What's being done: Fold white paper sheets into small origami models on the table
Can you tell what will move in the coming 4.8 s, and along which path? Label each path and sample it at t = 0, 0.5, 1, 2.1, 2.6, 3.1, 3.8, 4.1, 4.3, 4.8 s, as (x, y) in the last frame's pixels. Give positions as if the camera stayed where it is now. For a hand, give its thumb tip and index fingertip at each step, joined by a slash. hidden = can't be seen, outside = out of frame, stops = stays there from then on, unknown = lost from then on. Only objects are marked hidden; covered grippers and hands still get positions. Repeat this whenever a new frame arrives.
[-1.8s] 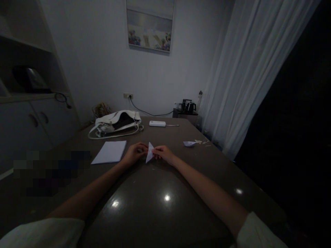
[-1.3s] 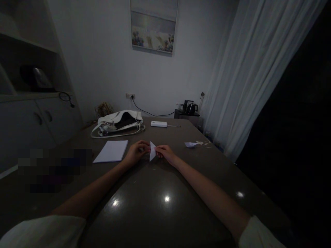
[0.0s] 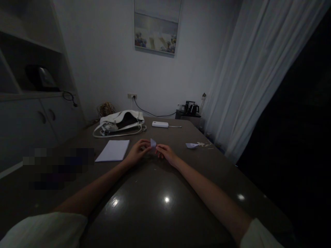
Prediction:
folded white paper boat: (153, 145) (154, 152) (154, 151) (153, 151) (153, 150) (157, 143) (155, 147) (159, 146) (173, 137) (194, 147)
right hand: (156, 148)/(154, 149) (156, 149)/(156, 152) (156, 152)/(154, 151) (156, 150)/(158, 154) (156, 149)/(157, 153) (158, 147)/(158, 148) (161, 146)/(162, 147) (167, 143)/(167, 144) (180, 136)/(180, 138) (200, 146)/(202, 149)

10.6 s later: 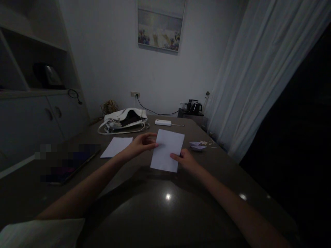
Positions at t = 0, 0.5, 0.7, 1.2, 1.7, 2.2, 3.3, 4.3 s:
white paper sheet: (168, 150) (164, 150) (162, 150) (160, 151) (156, 160) (156, 159) (156, 160) (155, 167)
left hand: (159, 147)/(160, 140) (155, 152)/(153, 152) (154, 152)/(153, 150) (153, 149)/(154, 149) (152, 145)/(155, 148) (155, 152)/(156, 153) (156, 154)/(155, 153) (158, 157)/(156, 160)
right hand: (171, 155)/(168, 156) (172, 151)/(169, 153) (170, 152)/(168, 150) (167, 150)/(165, 147) (167, 155)/(163, 155) (166, 150)/(162, 146) (162, 154)/(161, 154) (161, 158)/(159, 158)

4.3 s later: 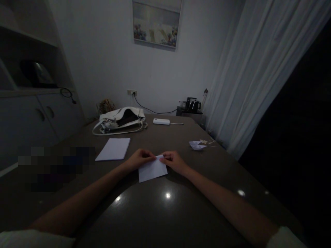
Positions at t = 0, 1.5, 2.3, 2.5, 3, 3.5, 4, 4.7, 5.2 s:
white paper sheet: (153, 169) (155, 169) (157, 164) (160, 166) (156, 164) (148, 157) (154, 168) (157, 164) (156, 163)
left hand: (157, 158)/(155, 161) (158, 158)/(150, 165) (151, 153)/(145, 161) (155, 156)/(148, 163) (152, 154)/(144, 160) (143, 149)/(138, 154) (153, 157)/(150, 163) (151, 155)/(146, 162) (149, 153)/(144, 159)
right hand: (159, 160)/(157, 159) (160, 156)/(164, 162) (165, 152)/(166, 158) (162, 155)/(162, 158) (165, 155)/(164, 156) (170, 147)/(169, 150) (161, 156)/(163, 162) (164, 152)/(164, 157) (165, 151)/(165, 157)

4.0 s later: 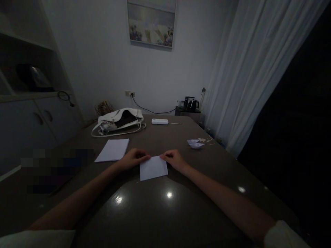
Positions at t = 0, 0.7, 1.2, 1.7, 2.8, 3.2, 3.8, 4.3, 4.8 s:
white paper sheet: (154, 168) (156, 163) (156, 162) (155, 162) (152, 159) (151, 162) (154, 161) stops
left hand: (152, 157)/(149, 163) (150, 155)/(145, 162) (148, 153)/(143, 160) (150, 154)/(148, 158) (151, 152)/(150, 153) (155, 154)/(155, 156) (156, 156)/(156, 156) (155, 154)/(154, 156) (155, 153)/(152, 156)
right hand: (160, 156)/(162, 161) (163, 152)/(163, 157) (163, 151)/(163, 156) (162, 152)/(162, 155) (160, 157)/(156, 154) (158, 157)/(159, 162) (159, 155)/(162, 154) stops

